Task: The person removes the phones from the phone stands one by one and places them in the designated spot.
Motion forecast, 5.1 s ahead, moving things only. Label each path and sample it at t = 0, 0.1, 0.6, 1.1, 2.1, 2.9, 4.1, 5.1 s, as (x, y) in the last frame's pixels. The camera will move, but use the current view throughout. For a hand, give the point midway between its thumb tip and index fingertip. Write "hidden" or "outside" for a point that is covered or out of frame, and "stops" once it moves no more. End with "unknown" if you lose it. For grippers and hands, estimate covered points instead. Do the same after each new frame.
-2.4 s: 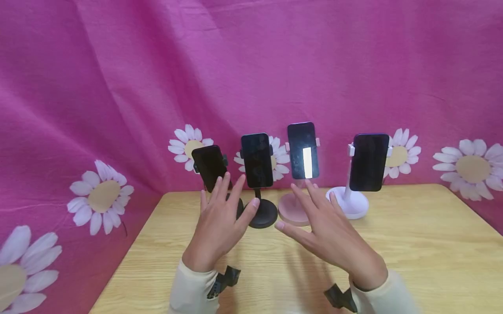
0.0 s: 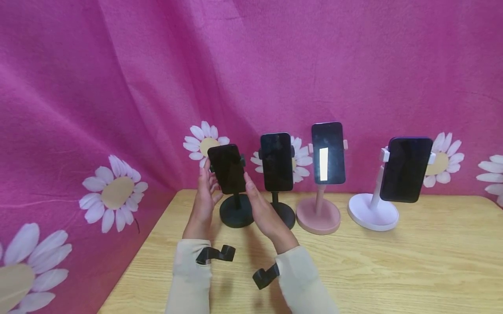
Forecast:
black smartphone: (228, 169) (228, 169) (227, 171) (228, 175) (230, 190) (243, 206) (301, 226) (305, 225)
dark green phone stand: (237, 201) (237, 201) (235, 203) (235, 207) (235, 226) (246, 247) (295, 273) (299, 273)
left hand: (212, 162) (212, 162) (215, 162) (223, 168) (227, 179) (244, 187) (298, 202) (302, 203)
right hand: (250, 177) (250, 177) (249, 177) (250, 179) (248, 195) (262, 215) (316, 235) (298, 221)

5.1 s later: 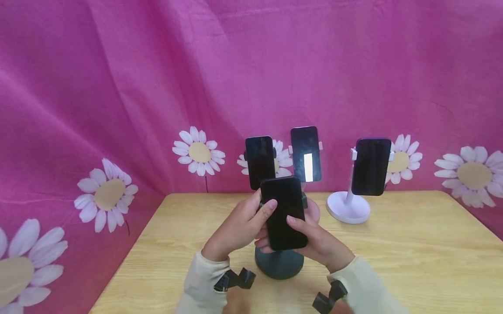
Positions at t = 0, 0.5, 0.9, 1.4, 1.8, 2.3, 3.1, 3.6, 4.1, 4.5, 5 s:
black smartphone: (284, 214) (284, 212) (285, 213) (284, 213) (284, 214) (285, 219) (281, 223) (280, 226) (322, 228) (345, 232) (345, 249)
dark green phone stand: (279, 252) (281, 250) (280, 251) (280, 251) (279, 253) (280, 254) (279, 255) (278, 257) (280, 235) stops
left hand: (282, 196) (268, 208) (267, 209) (260, 209) (261, 208) (265, 208) (270, 206) (270, 206) (266, 211) stops
right hand: (279, 212) (276, 208) (276, 208) (277, 206) (276, 207) (277, 211) (272, 219) (271, 224) (312, 215) (338, 223) (341, 238)

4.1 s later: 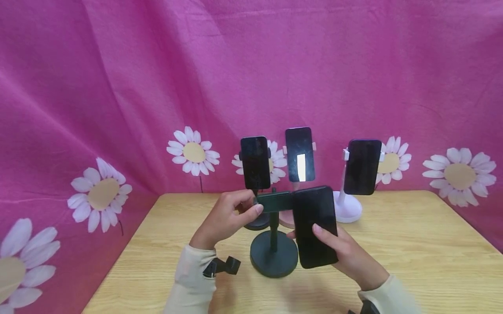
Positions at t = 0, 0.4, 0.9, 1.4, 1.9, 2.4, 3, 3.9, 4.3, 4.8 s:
black smartphone: (315, 227) (338, 231) (338, 247) (340, 253) stops
dark green phone stand: (274, 234) (274, 233) (275, 233) (275, 232) (275, 233) (275, 232) (274, 232) (275, 232) (274, 233) (251, 237)
left hand: (260, 210) (260, 209) (261, 209) (260, 209) (260, 209) (260, 209) (260, 209) (267, 203) (267, 203) (238, 210)
right hand: (305, 214) (331, 222) (334, 237) (336, 244) (346, 249) stops

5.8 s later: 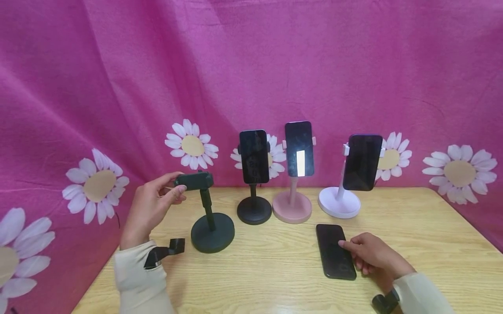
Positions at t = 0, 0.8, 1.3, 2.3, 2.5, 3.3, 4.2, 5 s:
dark green phone stand: (209, 212) (209, 196) (210, 191) (212, 190) stops
left hand: (191, 180) (192, 167) (194, 161) (195, 159) (197, 159) (228, 158) (240, 157) (243, 158)
right hand: (344, 246) (344, 246) (343, 246) (344, 246) (344, 246) (295, 208) (267, 174) (264, 174)

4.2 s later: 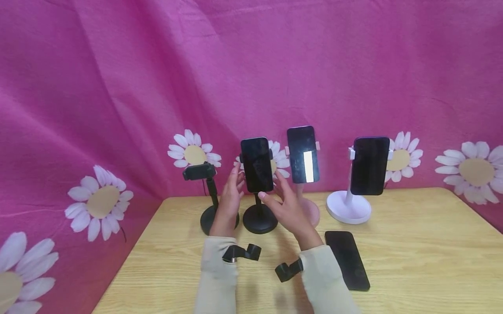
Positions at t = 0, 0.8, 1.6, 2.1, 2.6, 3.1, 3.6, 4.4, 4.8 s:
black smartphone with light blue edge: (257, 165) (257, 166) (259, 169) (266, 176) (271, 182) (273, 187) stops
black phone stand: (259, 202) (258, 203) (260, 208) (263, 215) (269, 223) (271, 228) (272, 232) stops
left hand: (242, 165) (245, 166) (246, 168) (251, 173) (253, 175) (257, 181) (259, 183) (260, 176) (262, 178)
right hand: (271, 181) (267, 181) (271, 182) (280, 185) (284, 193) (286, 200) (288, 204) (274, 188) (273, 190)

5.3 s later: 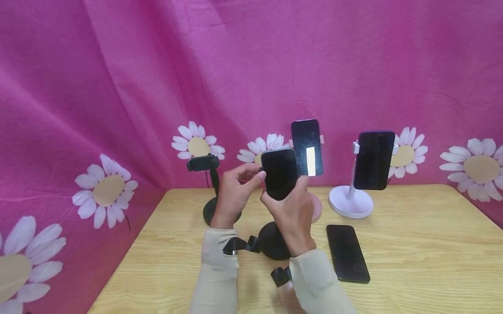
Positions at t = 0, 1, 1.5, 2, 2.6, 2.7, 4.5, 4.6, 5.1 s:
black smartphone with light blue edge: (281, 181) (279, 179) (279, 179) (274, 181) (284, 180) (291, 178) (380, 249) (379, 252) (379, 255)
black phone stand: (275, 227) (276, 226) (277, 225) (277, 226) (278, 223) (278, 220) (278, 216) stops
right hand: (281, 183) (277, 185) (277, 184) (271, 183) (283, 187) (289, 185) (380, 242) stops

